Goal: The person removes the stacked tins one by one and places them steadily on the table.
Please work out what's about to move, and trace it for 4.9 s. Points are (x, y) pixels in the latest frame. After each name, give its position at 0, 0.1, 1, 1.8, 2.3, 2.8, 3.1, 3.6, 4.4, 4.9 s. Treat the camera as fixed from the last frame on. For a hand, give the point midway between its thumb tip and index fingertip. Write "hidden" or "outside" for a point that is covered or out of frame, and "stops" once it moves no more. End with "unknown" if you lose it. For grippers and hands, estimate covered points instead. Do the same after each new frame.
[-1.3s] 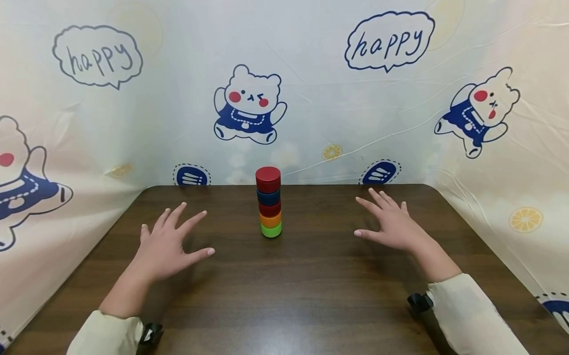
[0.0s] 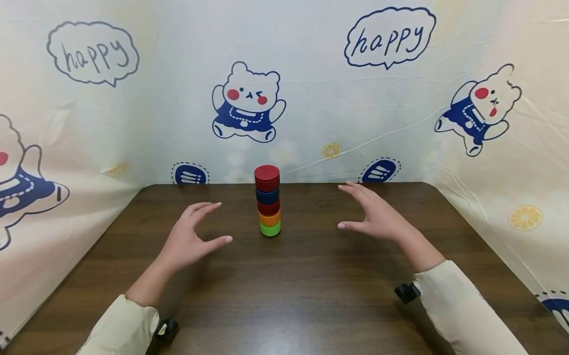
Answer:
left hand: (216, 221) (218, 220) (233, 212) (241, 206) (249, 201) (254, 198) (256, 198) (258, 200) stops
right hand: (330, 207) (328, 205) (315, 199) (304, 192) (296, 187) (284, 181) (276, 179) (262, 176) (256, 178) (261, 177)

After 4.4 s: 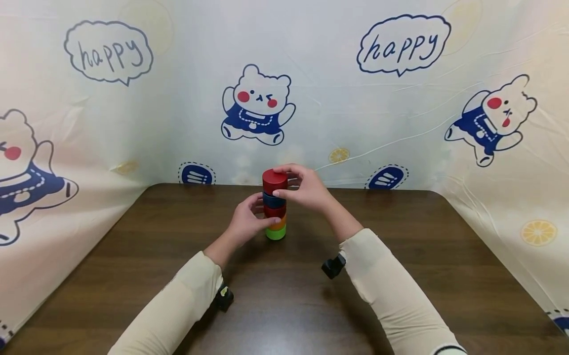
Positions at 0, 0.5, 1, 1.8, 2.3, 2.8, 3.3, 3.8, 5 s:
red round tin: (275, 180) (280, 180) (288, 179) (300, 181) (305, 185) (310, 190) (314, 196) (316, 203) (318, 215)
right hand: (265, 180) (270, 179) (278, 178) (290, 181) (296, 184) (301, 191) (305, 196) (308, 205) (310, 216)

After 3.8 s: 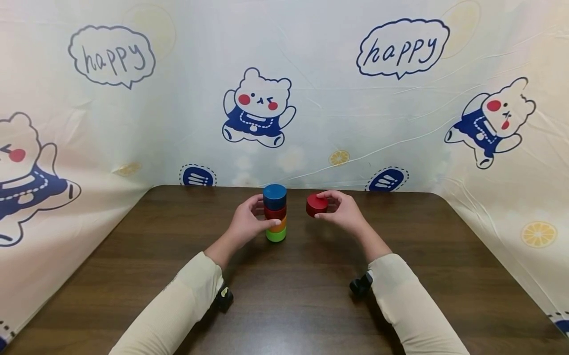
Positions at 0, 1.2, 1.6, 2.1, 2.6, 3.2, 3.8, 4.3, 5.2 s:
red round tin: (317, 205) (318, 216) (319, 220) stops
right hand: (309, 207) (311, 217) (312, 220) (311, 219) (311, 215) (307, 207) (299, 201) (290, 196) (272, 193)

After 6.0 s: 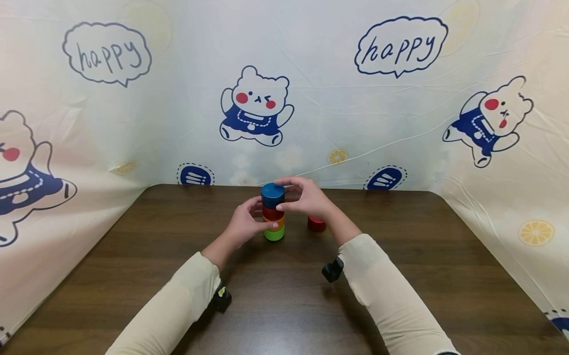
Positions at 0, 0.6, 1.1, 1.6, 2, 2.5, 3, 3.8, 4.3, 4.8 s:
blue round tin: (273, 195) (276, 194) (284, 194) (292, 195) (299, 197) (306, 200) (315, 202) (331, 205) (339, 208) (345, 213)
right hand: (267, 195) (271, 194) (279, 193) (287, 195) (294, 197) (301, 200) (310, 202) (326, 206) (335, 209) (341, 213)

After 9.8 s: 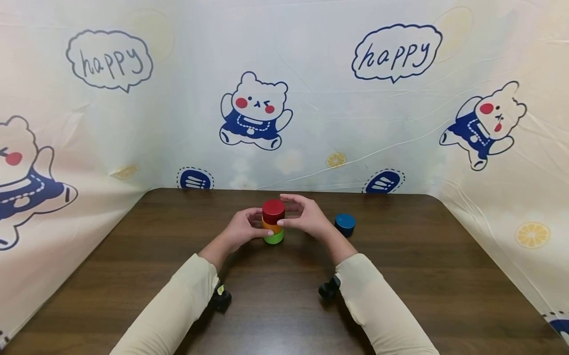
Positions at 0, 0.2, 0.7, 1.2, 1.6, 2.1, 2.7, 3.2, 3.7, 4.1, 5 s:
red round tin: (274, 212) (273, 211) (273, 211) (275, 211) (280, 212) (288, 212) (294, 213) (300, 214) (309, 214) (315, 214) (331, 217)
right hand: (271, 209) (269, 210) (269, 210) (269, 210) (275, 209) (283, 209) (290, 211) (296, 211) (305, 211) (312, 212) (327, 215)

